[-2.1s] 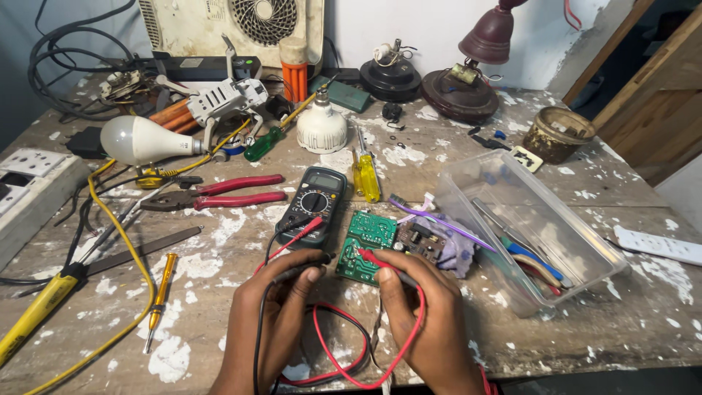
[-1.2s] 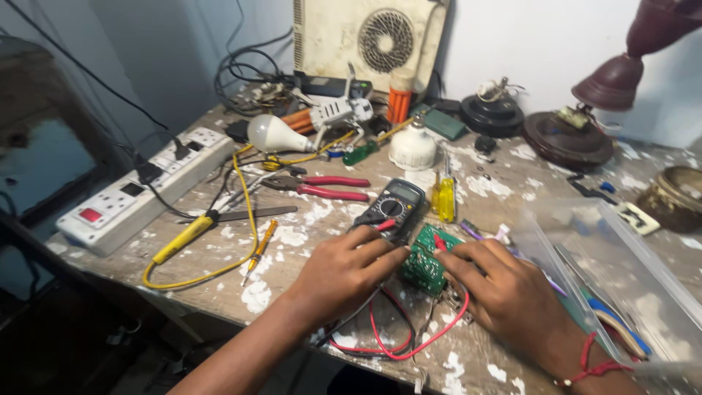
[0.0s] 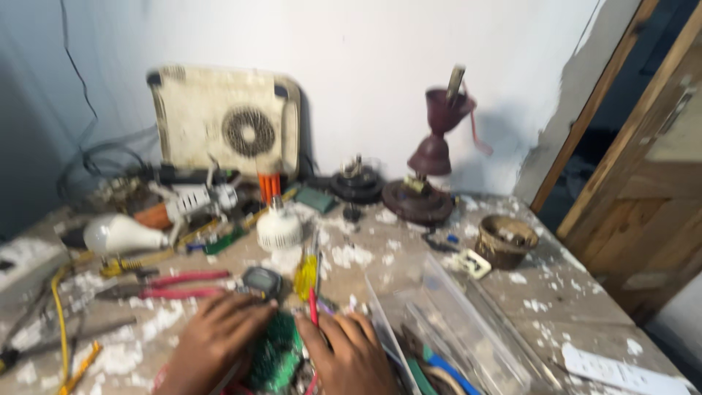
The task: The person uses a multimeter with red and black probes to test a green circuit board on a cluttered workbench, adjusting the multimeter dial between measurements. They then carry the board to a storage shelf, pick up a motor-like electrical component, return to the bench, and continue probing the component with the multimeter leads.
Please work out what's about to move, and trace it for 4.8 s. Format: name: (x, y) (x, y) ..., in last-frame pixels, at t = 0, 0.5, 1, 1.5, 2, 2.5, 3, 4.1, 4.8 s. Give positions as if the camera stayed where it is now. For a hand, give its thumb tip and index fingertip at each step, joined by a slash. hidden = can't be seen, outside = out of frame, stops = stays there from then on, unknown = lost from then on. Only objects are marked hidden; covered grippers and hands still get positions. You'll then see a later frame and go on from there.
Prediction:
green circuit board: (276, 351) (276, 351) (279, 345) (282, 338) (281, 347) (276, 343) (239, 344) (115, 308) (100, 294)
red multimeter probe: (314, 311) (252, 308) (184, 364) (323, 331) (296, 333) (206, 345) (126, 348) (27, 273) (19, 270)
black multimeter probe: hidden (201, 297) (165, 367) (295, 331) (270, 340) (181, 363) (89, 363) (4, 281) (6, 291)
left hand: (246, 342)/(269, 305) (200, 328)/(204, 295) (157, 374)/(135, 312) outside/(161, 365) outside/(166, 386) outside outside/(86, 383) outside (1, 301)/(3, 262)
right hand: (320, 355)/(307, 317) (259, 343)/(246, 304) (197, 359)/(173, 328) (313, 353)/(306, 328) (283, 358)/(283, 329) (202, 379)/(197, 346) (117, 372)/(109, 342) (1, 294)/(10, 275) outside/(3, 275)

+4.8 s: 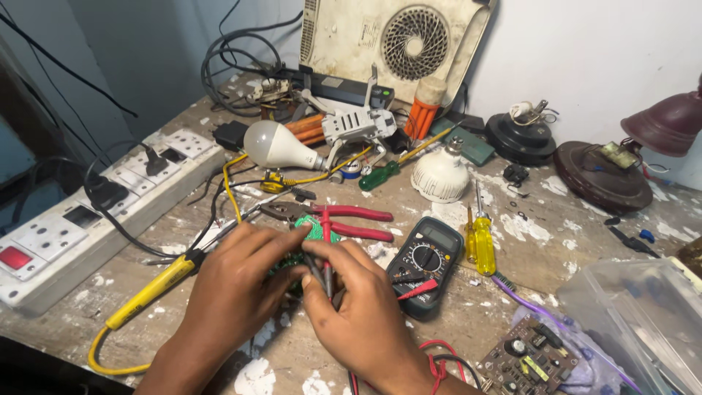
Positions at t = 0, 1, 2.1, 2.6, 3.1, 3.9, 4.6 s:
green circuit board: (306, 240) (310, 269) stops
red multimeter probe: (327, 244) (338, 296) (345, 339) (358, 344) (342, 343) (326, 320) (319, 318)
black multimeter probe: (314, 268) hidden (289, 365) (304, 352) (286, 357) (261, 348) (260, 341)
left hand: (301, 275)/(307, 227) (280, 341)/(280, 298) (301, 358)/(301, 324) (314, 360)/(318, 326) (300, 367)/(299, 332) (278, 355)/(275, 321) (280, 350)/(278, 315)
right hand: (309, 281)/(308, 245) (322, 317)/(323, 270) (344, 362)/(341, 333) (358, 369)/(350, 335) (342, 365)/(338, 334) (327, 339)/(320, 309) (321, 340)/(313, 311)

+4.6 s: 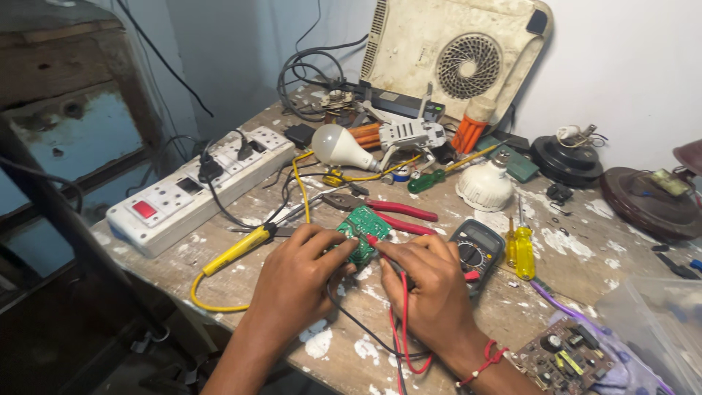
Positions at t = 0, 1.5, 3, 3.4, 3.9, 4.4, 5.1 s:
green circuit board: (361, 233) (361, 233) (361, 233) (361, 233) (355, 254) (348, 249) (346, 236)
red multimeter probe: (384, 251) (353, 255) (412, 224) (504, 233) (596, 254) (581, 263) (560, 276)
black multimeter probe: (338, 262) (300, 264) (378, 221) (490, 241) (555, 245) (512, 263) (509, 259)
left hand: (351, 273)/(353, 245) (364, 265)/(372, 238) (467, 343)/(482, 296) outside/(586, 363) (377, 304)/(351, 258) (365, 301)/(337, 240) (375, 289)/(338, 239)
right hand: (383, 269)/(380, 245) (399, 265)/(398, 242) outside/(459, 309) (652, 363)/(621, 314) (667, 306)/(664, 272) (601, 318)/(594, 290) (609, 325)/(623, 290)

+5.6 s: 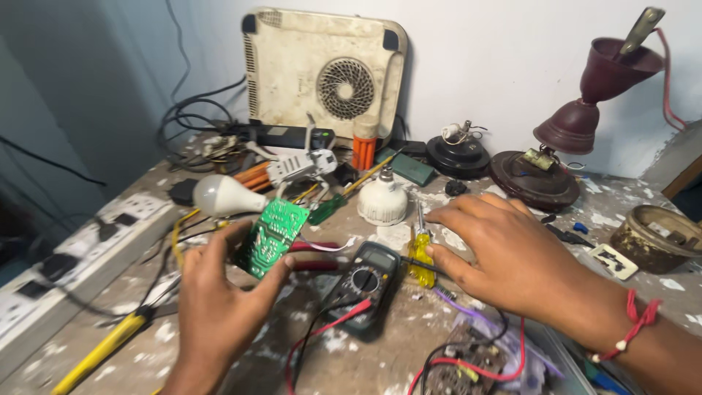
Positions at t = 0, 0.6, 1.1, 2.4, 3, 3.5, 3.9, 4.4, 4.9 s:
green circuit board: (271, 238) (388, 136) (420, 74) (479, 25) (491, 13) (510, 72) (494, 83) (437, 110) (383, 130)
red multimeter probe: (479, 195) (499, 100) stops
left hand: (288, 264)/(247, 227) (383, 161)/(370, 118) (420, 82)/(387, 63) (448, 29)/(448, 48) (460, 24)/(461, 44) (480, 68)/(443, 76) (404, 122)/(388, 119) (407, 109)/(398, 126) (357, 125)/(385, 137)
right hand: (435, 255)/(428, 216) (412, 134)/(402, 129) (446, 69)/(437, 84) (508, 28)/(504, 15) (533, 7)/outside (535, 77)/(514, 91) (515, 86)/(494, 99) (457, 104)/(435, 126) (427, 120)/(415, 146)

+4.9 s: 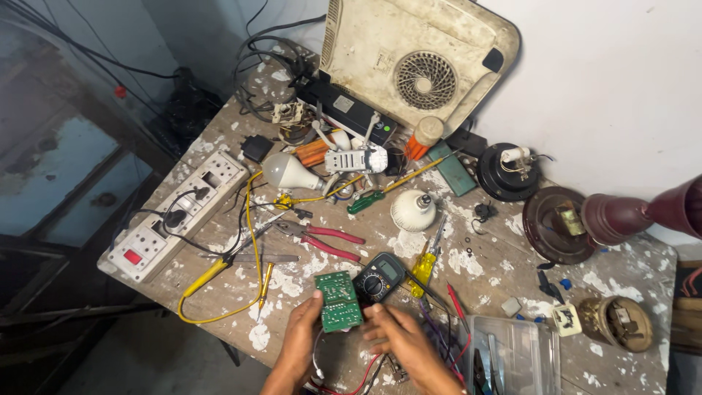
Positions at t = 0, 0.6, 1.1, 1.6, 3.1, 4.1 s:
green circuit board: (339, 301) (313, 299) (330, 296) (331, 295) (326, 272) (408, 307)
brown and green circuit board: (419, 356) (419, 356) (405, 361) (423, 333) (378, 277) (420, 299)
left hand: (317, 292)/(340, 300) (295, 298)/(316, 294) (313, 294)/(331, 293) (315, 296)/(333, 295) (326, 276)/(332, 265) (424, 328)/(418, 306)
right hand: (378, 310)/(364, 315) (444, 300)/(433, 299) (420, 344)/(412, 334) (440, 335)/(435, 321) (414, 291)/(407, 284) (490, 357)/(504, 345)

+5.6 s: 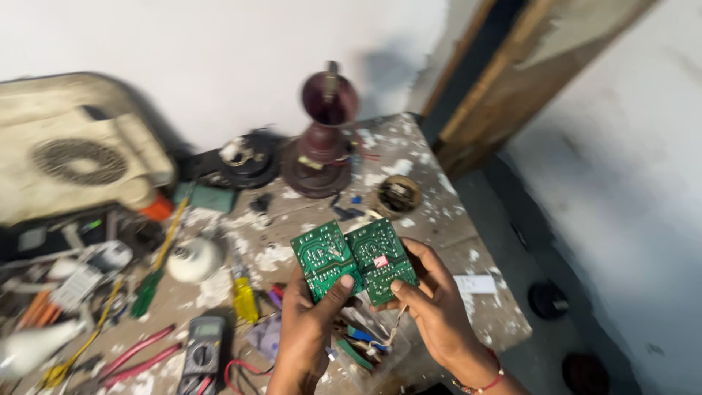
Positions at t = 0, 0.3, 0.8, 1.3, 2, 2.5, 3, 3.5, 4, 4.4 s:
green circuit board: (326, 261) (407, 248) (640, 291) outside outside outside outside outside hidden hidden
brown and green circuit board: (381, 261) (459, 271) (687, 343) outside outside outside outside hidden hidden hidden
left hand: (347, 277)/(339, 253) (425, 267)/(420, 240) (653, 314)/(648, 293) outside outside outside outside outside outside outside
right hand: (393, 282)/(393, 244) (468, 303)/(476, 257) (685, 371)/outside outside outside outside outside outside outside outside

